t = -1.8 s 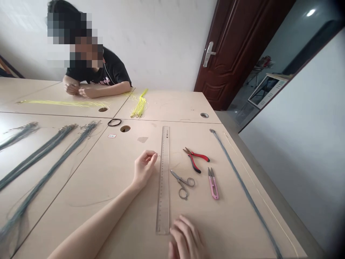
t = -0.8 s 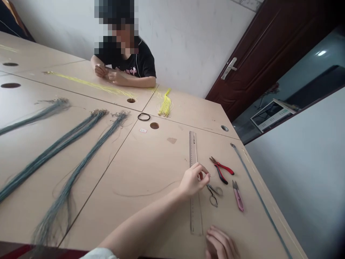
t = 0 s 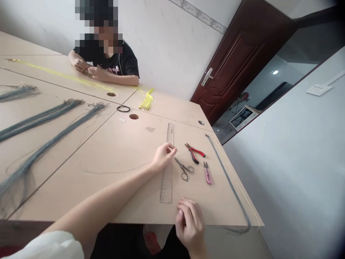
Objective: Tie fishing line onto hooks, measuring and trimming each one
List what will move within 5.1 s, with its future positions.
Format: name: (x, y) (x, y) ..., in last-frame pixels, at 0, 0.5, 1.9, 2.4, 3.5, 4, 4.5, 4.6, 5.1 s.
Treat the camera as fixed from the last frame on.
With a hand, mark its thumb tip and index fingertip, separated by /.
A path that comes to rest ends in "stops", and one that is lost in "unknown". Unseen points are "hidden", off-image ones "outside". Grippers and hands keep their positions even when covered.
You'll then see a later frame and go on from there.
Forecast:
fishing hook with thin line: (176, 150) (168, 144) (173, 150) (174, 157) (178, 160) stops
left hand: (176, 149)/(175, 150) (169, 144)/(168, 145) (173, 147)/(172, 149) (174, 155)/(170, 162) (179, 158)/(177, 163) (177, 160)/(174, 167) (175, 158)/(172, 164) (176, 158)/(172, 165) (179, 160)/(175, 168)
right hand: (183, 212)/(177, 210) (176, 216)/(177, 212) (200, 185)/(194, 185) (177, 163)/(176, 156) (179, 160)/(178, 164) (178, 163)/(176, 168) (183, 158)/(181, 163) (181, 159)/(179, 165) (178, 163)/(178, 168)

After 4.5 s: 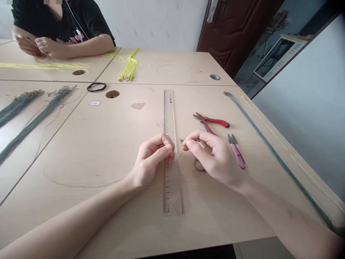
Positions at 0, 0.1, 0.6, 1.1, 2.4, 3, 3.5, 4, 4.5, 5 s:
fishing hook with thin line: (176, 148) (176, 148) (180, 150) (182, 147) (187, 141) (216, 126) (207, 114) (203, 117) (195, 124) (194, 125)
left hand: (172, 145)/(169, 156) (173, 145)/(170, 157) (180, 147)/(176, 160) (184, 148)/(181, 157) (183, 147)/(178, 158) unknown
right hand: (188, 142)/(186, 151) (185, 144)/(184, 155) (180, 151)/(182, 159) (184, 143)/(183, 153) (191, 135)/(192, 142) (209, 112)/(207, 119) (212, 111)/(209, 117) (203, 115)/(202, 121) (195, 122)/(195, 129) (192, 125)/(192, 128)

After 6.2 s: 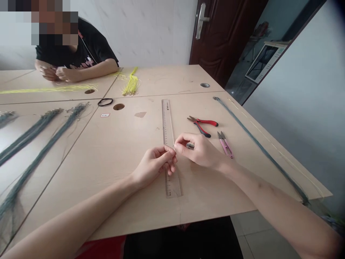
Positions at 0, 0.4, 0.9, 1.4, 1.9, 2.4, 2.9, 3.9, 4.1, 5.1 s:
clear plastic ruler: (170, 146) (171, 161) (181, 180) (220, 157) (256, 130) (218, 151) (205, 150) (203, 152) (211, 145) (176, 149)
fishing hook with thin line: (175, 150) (139, 127) (149, 133) (155, 137) (167, 146) (172, 153) stops
left hand: (177, 151)/(174, 158) (141, 127)/(143, 132) (150, 131)/(151, 139) (157, 137)/(159, 144) (169, 148)/(171, 156) (174, 156)/(174, 164) (175, 154)/(176, 159) (175, 156)/(175, 161) (173, 153)/(174, 160) (174, 155)/(173, 163)
right hand: (177, 145)/(177, 150) (167, 210)/(164, 178) (189, 214)/(205, 246) (203, 228)/(189, 216) (187, 138)/(181, 139) (190, 155)/(189, 149) (188, 154)/(186, 151) (190, 156)/(187, 152) (199, 141)/(194, 151) (182, 156)/(187, 161)

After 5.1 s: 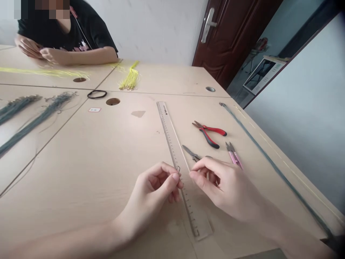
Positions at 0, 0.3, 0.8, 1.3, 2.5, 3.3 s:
small metal scissors: (196, 158) (196, 158) (196, 158) (198, 161) (231, 177) (185, 193)
fishing hook with thin line: (178, 170) (185, 184) (185, 186) (176, 177) (174, 174) (177, 183)
left hand: (180, 172)/(178, 183) (187, 184)/(186, 195) (188, 190)/(184, 200) (180, 178)/(176, 188) (179, 175)/(175, 182) (181, 183)/(184, 191)
right hand: (190, 173)/(194, 179) (191, 181)/(187, 186) (187, 185)/(186, 192) (208, 168)/(221, 179) (201, 213)/(209, 204) (189, 205)/(186, 193)

